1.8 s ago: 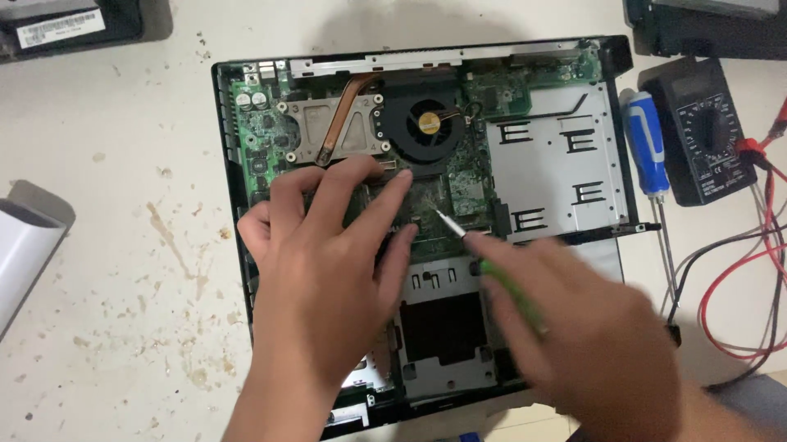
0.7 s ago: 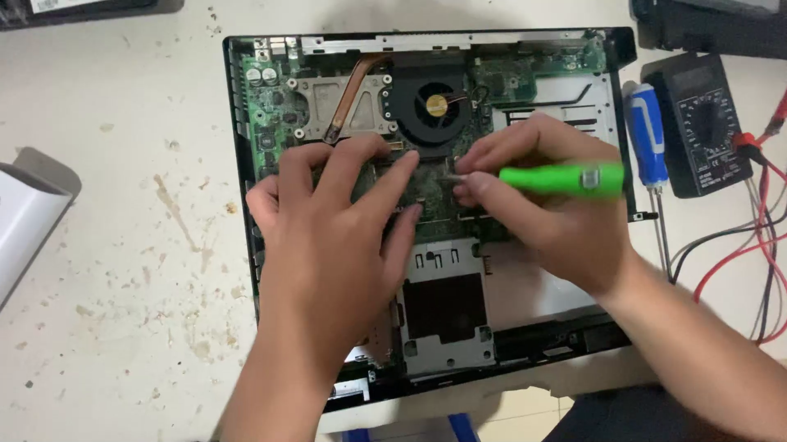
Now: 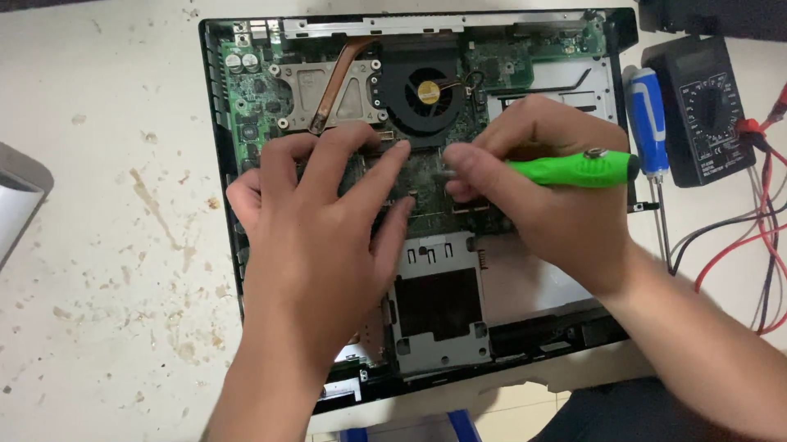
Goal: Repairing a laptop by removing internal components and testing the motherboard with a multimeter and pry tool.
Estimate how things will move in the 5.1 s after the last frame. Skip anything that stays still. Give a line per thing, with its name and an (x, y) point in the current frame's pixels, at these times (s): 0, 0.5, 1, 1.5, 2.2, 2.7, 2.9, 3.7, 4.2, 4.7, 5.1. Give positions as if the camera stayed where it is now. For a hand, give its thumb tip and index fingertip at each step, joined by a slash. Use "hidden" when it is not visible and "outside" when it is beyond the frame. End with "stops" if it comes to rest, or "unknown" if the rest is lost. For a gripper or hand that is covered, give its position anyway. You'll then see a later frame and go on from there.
green-handled precision screwdriver: (541, 171) (536, 175) (533, 177) (532, 178) (533, 177) (536, 176) (533, 177) (535, 182) (542, 181) (544, 188) (539, 194)
right hand: (450, 151)/(473, 173) (449, 147)/(482, 175) (446, 147)/(485, 178) (444, 152)/(477, 181) (445, 151)/(474, 182) (446, 154)/(491, 183) (445, 153)/(487, 186) (447, 152)/(482, 185) (456, 149)/(493, 185) (456, 154)/(496, 196) (449, 159)/(465, 204)

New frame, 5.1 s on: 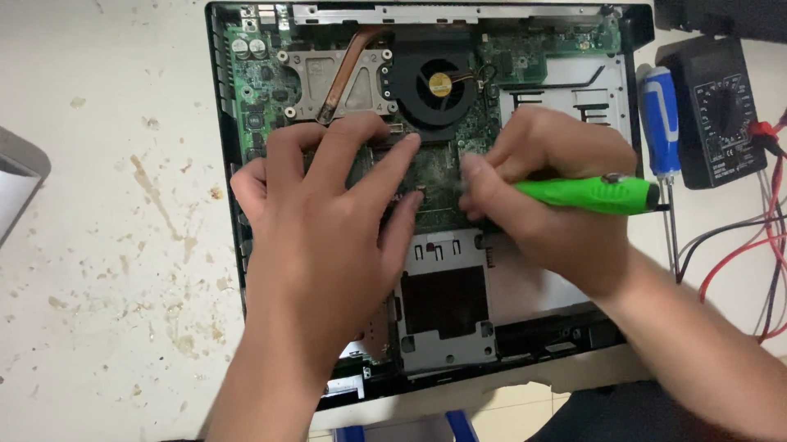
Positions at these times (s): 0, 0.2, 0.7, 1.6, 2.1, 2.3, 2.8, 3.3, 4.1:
right hand: (463, 153)/(478, 200) (461, 156)/(498, 198) (453, 173)/(496, 211) (450, 168)/(485, 204) (463, 168)/(498, 210) (456, 172)/(505, 209) (456, 171)/(507, 207) (453, 165)/(491, 206) (467, 153)/(500, 202)

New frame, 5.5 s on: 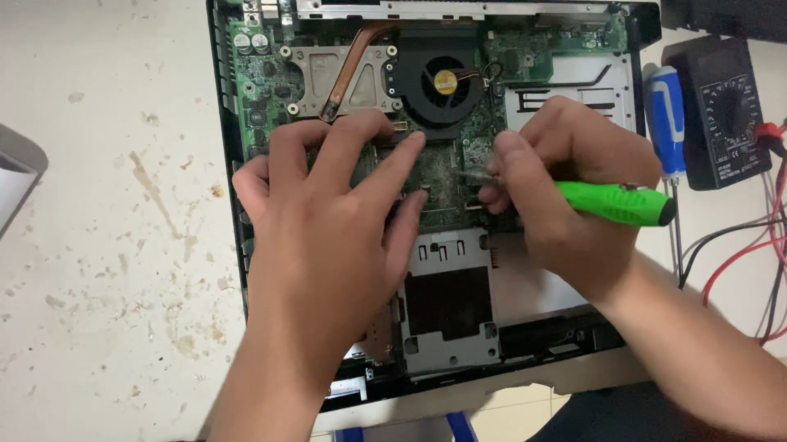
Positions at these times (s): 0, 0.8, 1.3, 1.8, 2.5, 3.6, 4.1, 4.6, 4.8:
green-handled precision screwdriver: (573, 195) (561, 196) (565, 197) (550, 196) (546, 202) (553, 198) (491, 252) (513, 250) (501, 246)
right hand: (507, 133)/(526, 187) (493, 140)/(511, 184) (498, 136)/(520, 186) (477, 145)/(505, 187) (477, 143)/(500, 190) (476, 146)/(505, 187) (442, 251)/(457, 225) (493, 229)/(482, 214) (472, 225)/(468, 207)

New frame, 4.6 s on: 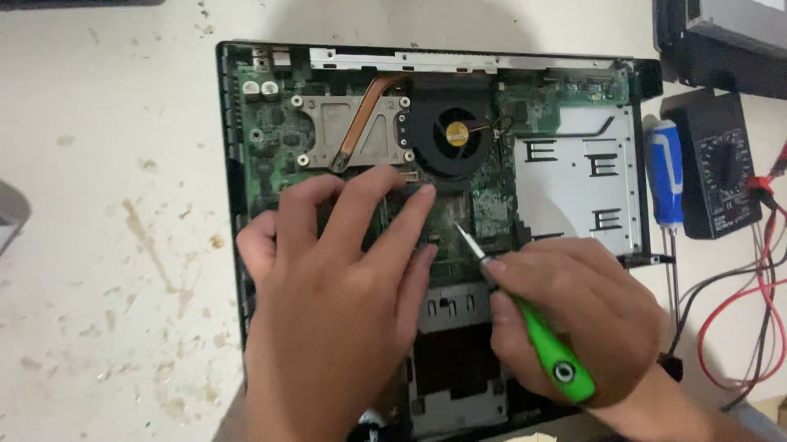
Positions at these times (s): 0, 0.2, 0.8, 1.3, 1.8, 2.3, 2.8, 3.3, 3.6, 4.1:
green-handled precision screwdriver: (526, 314) (515, 311) (512, 311) (513, 306) (518, 322) (515, 330) (515, 330) (519, 332) (519, 338) (526, 326)
right hand: (505, 290)/(494, 274) (485, 285)/(481, 266) (482, 287)/(482, 277) (481, 283)/(487, 271) (488, 291)/(486, 283) (480, 304)/(479, 292) (483, 305)/(479, 292) (485, 309)/(486, 294) (489, 318)/(485, 297) (493, 300)/(492, 287)

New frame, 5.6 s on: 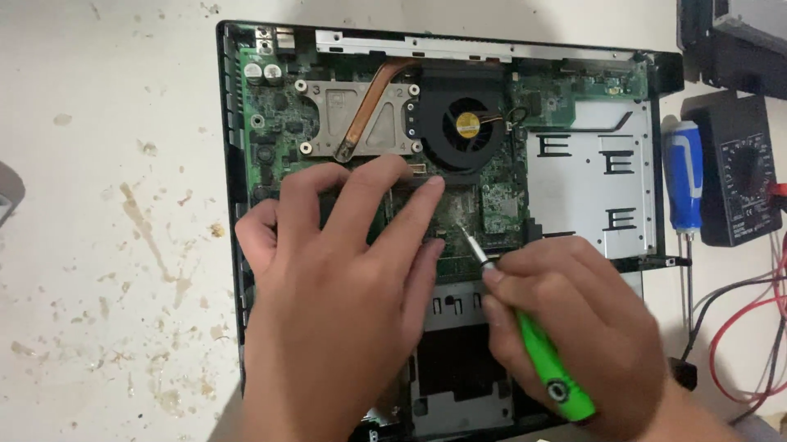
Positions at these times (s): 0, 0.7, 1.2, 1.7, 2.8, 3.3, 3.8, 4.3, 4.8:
green-handled precision screwdriver: (526, 325) (577, 277) (582, 276) (568, 302) (568, 291) (575, 286) (566, 294) stops
right hand: (491, 298)/(493, 285) (536, 239)/(513, 240) (523, 234)/(512, 230) (511, 266)/(502, 253) (509, 258)/(501, 245) (508, 253)/(504, 244) (502, 268)/(495, 255) (505, 262)/(501, 252) (502, 259)/(501, 254)

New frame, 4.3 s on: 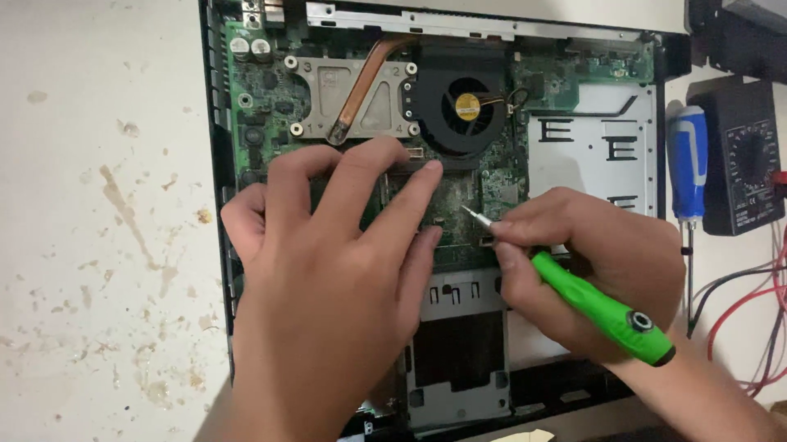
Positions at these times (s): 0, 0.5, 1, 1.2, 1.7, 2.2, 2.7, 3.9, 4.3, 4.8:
green-handled precision screwdriver: (568, 284) (566, 283) (571, 281) (574, 286) (579, 289) (579, 290) (575, 290) (575, 308) (582, 286) (570, 244)
left hand: (425, 223)/(437, 172) (427, 226)/(435, 173) (423, 222)/(435, 174) (426, 222)/(435, 174) (426, 225)/(435, 174) (428, 223)/(436, 176) (429, 222)/(437, 174) (427, 225)/(435, 174) (376, 216)/(419, 158) (366, 210)/(403, 153)
right hand: (504, 249)/(499, 239) (500, 246)/(499, 241) (504, 251)/(500, 240) (502, 258)/(500, 245) (506, 257)/(503, 252) (509, 249)/(512, 252) (509, 243)/(506, 243) (497, 283)/(498, 280) (499, 262)/(516, 261) (522, 217)/(495, 214)

